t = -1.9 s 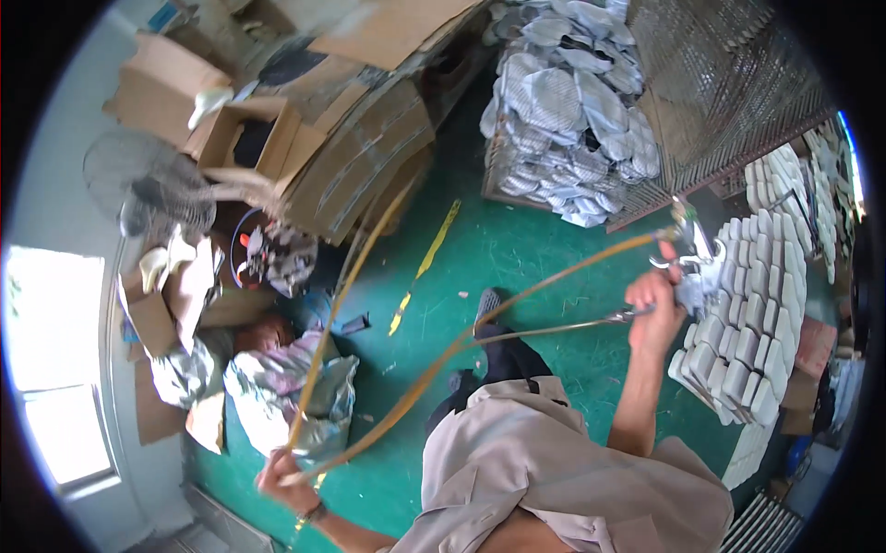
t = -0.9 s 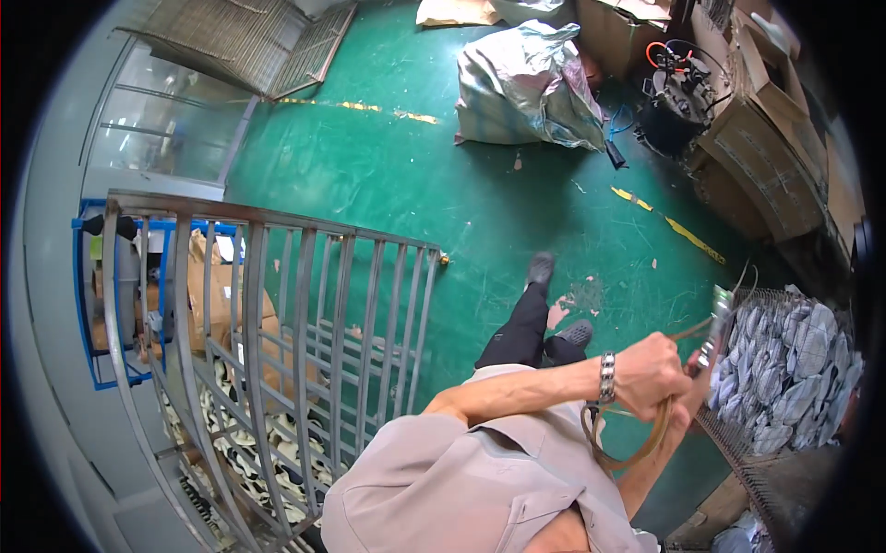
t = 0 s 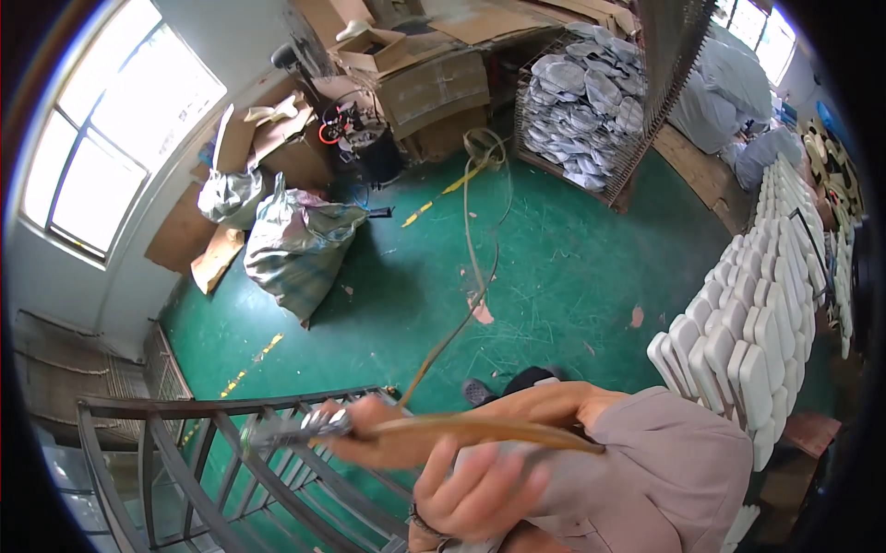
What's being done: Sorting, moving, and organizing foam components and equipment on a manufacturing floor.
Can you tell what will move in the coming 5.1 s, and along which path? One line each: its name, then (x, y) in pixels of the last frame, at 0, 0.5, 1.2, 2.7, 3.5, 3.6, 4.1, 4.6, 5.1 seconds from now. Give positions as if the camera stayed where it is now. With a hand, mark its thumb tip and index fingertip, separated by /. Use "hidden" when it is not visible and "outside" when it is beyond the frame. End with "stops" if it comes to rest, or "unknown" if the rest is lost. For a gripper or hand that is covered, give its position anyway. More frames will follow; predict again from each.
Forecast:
metal spray gun: (298, 429) (784, 339) (705, 446) outside hidden hidden (794, 504) hidden hidden
long yellowish twin hose: (457, 429) (679, 363) (584, 381) (714, 478) (759, 458) (762, 453) (716, 524) outside outside
left hand: (514, 478)/(509, 473) (636, 355)/(633, 306) (501, 410)/(485, 417) (656, 423)/(647, 410) (683, 451)/(675, 450) (678, 470)/(669, 472) outside outside outside
right hand: (323, 443)/(322, 436) (764, 365)/(755, 325) (701, 463)/(710, 450) outside unknown

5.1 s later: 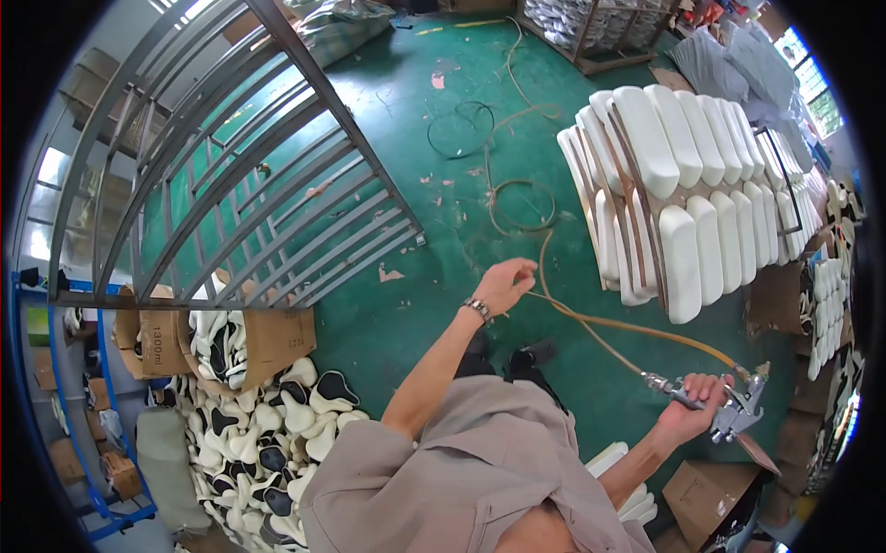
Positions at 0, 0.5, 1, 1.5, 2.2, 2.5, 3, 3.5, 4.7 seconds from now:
metal spray gun: (737, 408) (736, 328) (728, 138) (637, 43) (586, 18) (570, 21) (570, 33) (552, 30) (516, 29)
long yellowish twin hose: (551, 300) (537, 264) (537, 103) (501, 71) (500, 21) (503, 19) (522, 17) (518, 10) (501, 10)
tall wheeled metal rack: (228, 187) (228, 187) (228, 165) (226, 150) (281, 99) (278, 74) (287, 59) (290, 50) (316, 23)
left hand: (529, 284)/(531, 270) (383, 322)/(374, 315) (330, 121)/(295, 120) (347, 64)/(321, 72) (249, 68)/(229, 71) (264, 57)/(264, 77) (298, 29)/(280, 49) (326, 10)/(302, 21) outside
right hand: (721, 383)/(726, 375) (716, 309)/(717, 304) (704, 124)/(705, 120) (612, 40)/(617, 41) (569, 20)/(574, 19) (559, 23)/(563, 20) (555, 33)/(561, 34) (542, 31)/(547, 33) (507, 29)/(514, 32)

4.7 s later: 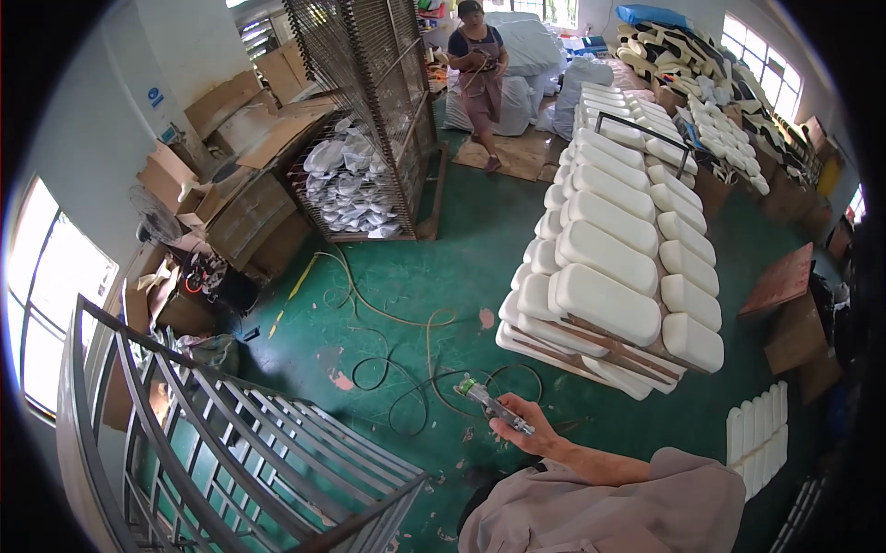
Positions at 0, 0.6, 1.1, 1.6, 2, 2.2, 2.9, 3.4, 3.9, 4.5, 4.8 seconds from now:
metal spray gun: (496, 406) (514, 423) (548, 419) (587, 288) (506, 266) (469, 296) (324, 295) (286, 302) (306, 281) (312, 286) (374, 288)
long yellowish twin hose: (443, 387) (436, 426) (458, 440) (454, 425) (406, 402) (394, 398) (318, 337) (364, 367) (350, 340) (360, 325) (389, 330)
tall wheeled metal rack: (215, 456) (219, 478) (246, 515) (249, 506) (225, 483) (211, 480) (201, 471) (212, 507) (226, 475) (265, 486) (275, 488)
left hand: outside outside (214, 539)/outside (215, 539)/outside (210, 536)/(228, 552) (208, 533)/(228, 549) (217, 529)/(236, 545) (227, 493)/(252, 512) (270, 475)/(290, 496) (309, 493)/(330, 520) (307, 501)/(328, 526)
right hand: (494, 423)/(496, 411) (510, 439)/(511, 431) (538, 440)/(533, 424) (554, 312)/(550, 293) (489, 280)/(486, 268) (462, 312)/(461, 304) (317, 332)/(318, 303) (277, 310)/(279, 303) (294, 288)/(309, 290) (320, 302)/(320, 296) (378, 306)/(379, 302)

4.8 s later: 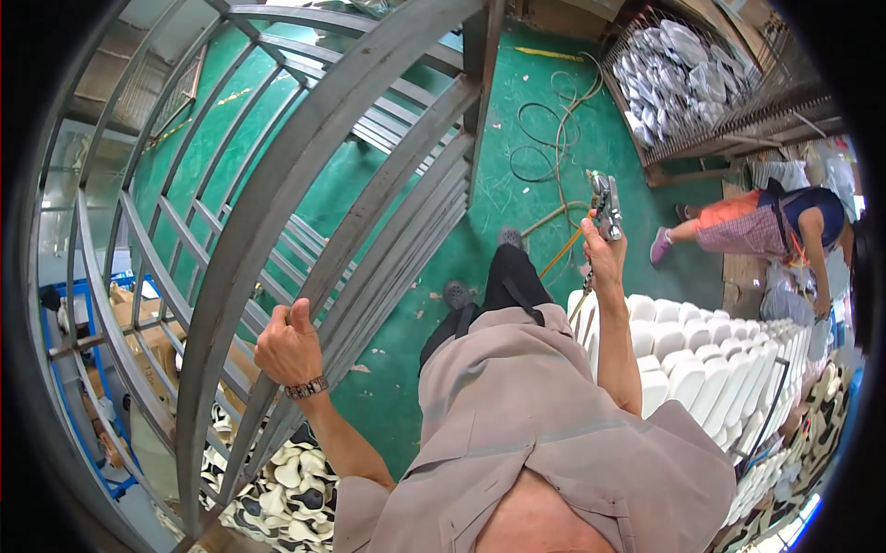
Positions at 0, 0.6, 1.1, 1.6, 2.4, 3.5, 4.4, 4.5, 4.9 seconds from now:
metal spray gun: (605, 206) (599, 145) (575, 75) (556, 70) (568, 109) (538, 516) outside outside outside
long yellowish twin hose: (561, 242) (588, 200) (583, 114) (558, 94) (536, 166) (571, 450) outside outside outside
tall wheeled metal rack: (284, 235) (247, 189) (323, 57) (317, 80) (274, 139) outside stops
left hand: (299, 294)/(290, 316) (265, 338)/(270, 353) (426, 88)/(341, 148) (398, 112)/(387, 135) (402, 212)/(348, 205) (514, 454)/(555, 406) (522, 528)/(532, 522) outside/(558, 552) outside
right hand: (585, 221)/(590, 215) (589, 157)/(593, 156) (576, 87)/(579, 86) (558, 83)/(559, 81) (569, 125)/(574, 121) (529, 514)/(537, 508) outside outside outside

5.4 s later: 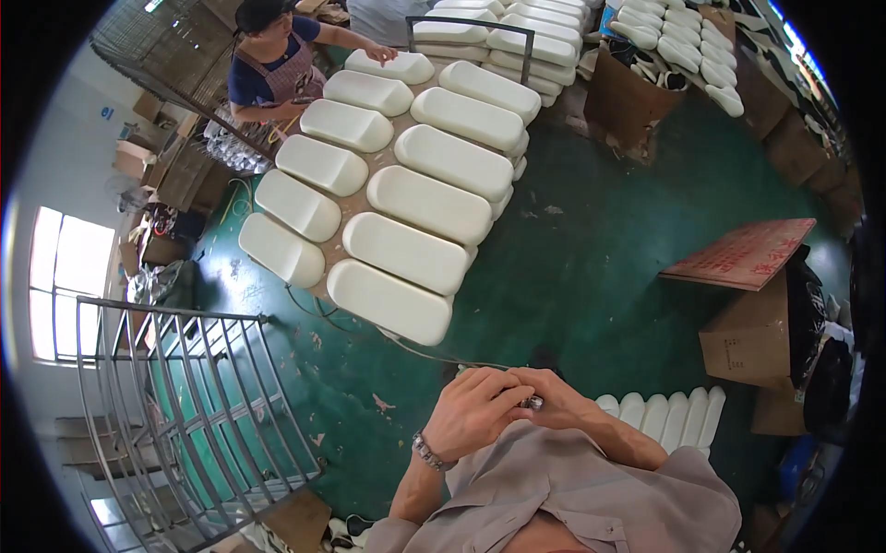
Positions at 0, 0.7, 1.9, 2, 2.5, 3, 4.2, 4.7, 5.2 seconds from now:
metal spray gun: (529, 400) (528, 368) (527, 323) (531, 323) (532, 300) (474, 373) (483, 346) (474, 369) (552, 372)
long yellowish twin hose: (422, 354) (450, 347) (463, 323) (466, 323) (449, 356) (433, 385) (414, 366) (401, 375) (444, 414)
left hand: (528, 413)/(527, 393) (559, 388)/(563, 366) (573, 330)/(569, 311) (578, 332)/(576, 307) (526, 310)/(495, 283) (536, 367)/(534, 354) (495, 359)/(477, 334) (462, 373)/(452, 366) (528, 407)/(500, 346)
right hand: (514, 410)/(499, 388) (535, 394)/(526, 368) (548, 344)/(528, 326) (551, 347)/(532, 328) (526, 321)/(517, 305) (525, 371)/(510, 358) (488, 359)/(474, 348) (474, 381)/(469, 371) (553, 400)/(539, 386)

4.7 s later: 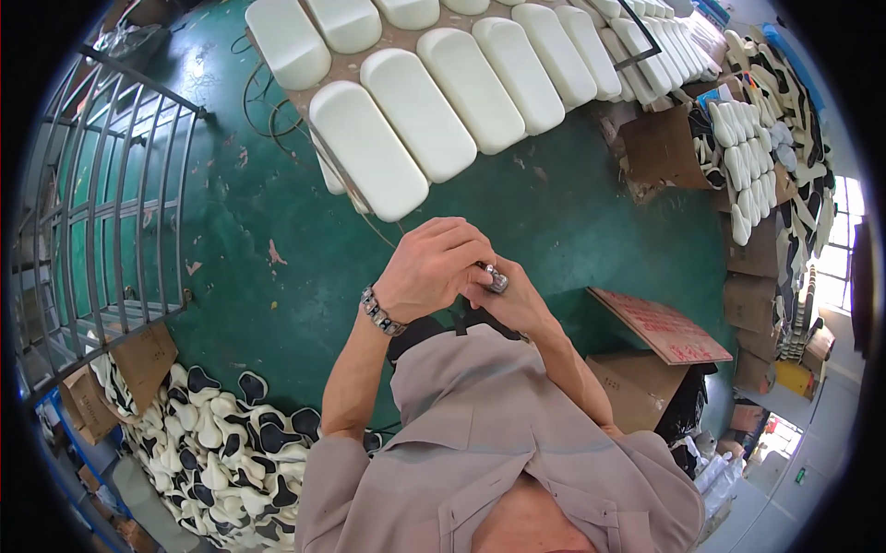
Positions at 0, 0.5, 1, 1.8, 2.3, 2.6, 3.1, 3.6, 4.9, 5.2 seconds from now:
metal spray gun: (487, 275) (622, 332) (787, 294) (678, 231) (541, 297) (509, 310) (520, 305) (562, 321) (645, 338) (655, 285)
long yellowish twin hose: (381, 232) (464, 315) (508, 401) (438, 355) (437, 344) (431, 333) (427, 326) (440, 330) (537, 343) (555, 311)
left hand: (483, 273)/(485, 259) (521, 348)/(520, 267) (408, 402)/(404, 409) (380, 334)/(370, 340) (405, 339)/(396, 345) (396, 334)/(386, 343) (391, 342)/(376, 354) (393, 340)/(375, 352) (483, 352)/(462, 366) (501, 324)/(479, 338)
right hand: (467, 287)/(464, 272) (603, 360)/(596, 339) (776, 305)/(774, 281) (661, 251)/(662, 220) (541, 323)/(537, 270) (505, 333)/(507, 270) (520, 326)/(520, 260) (551, 342)/(564, 287) (646, 351)/(644, 315) (653, 298)/(657, 257)

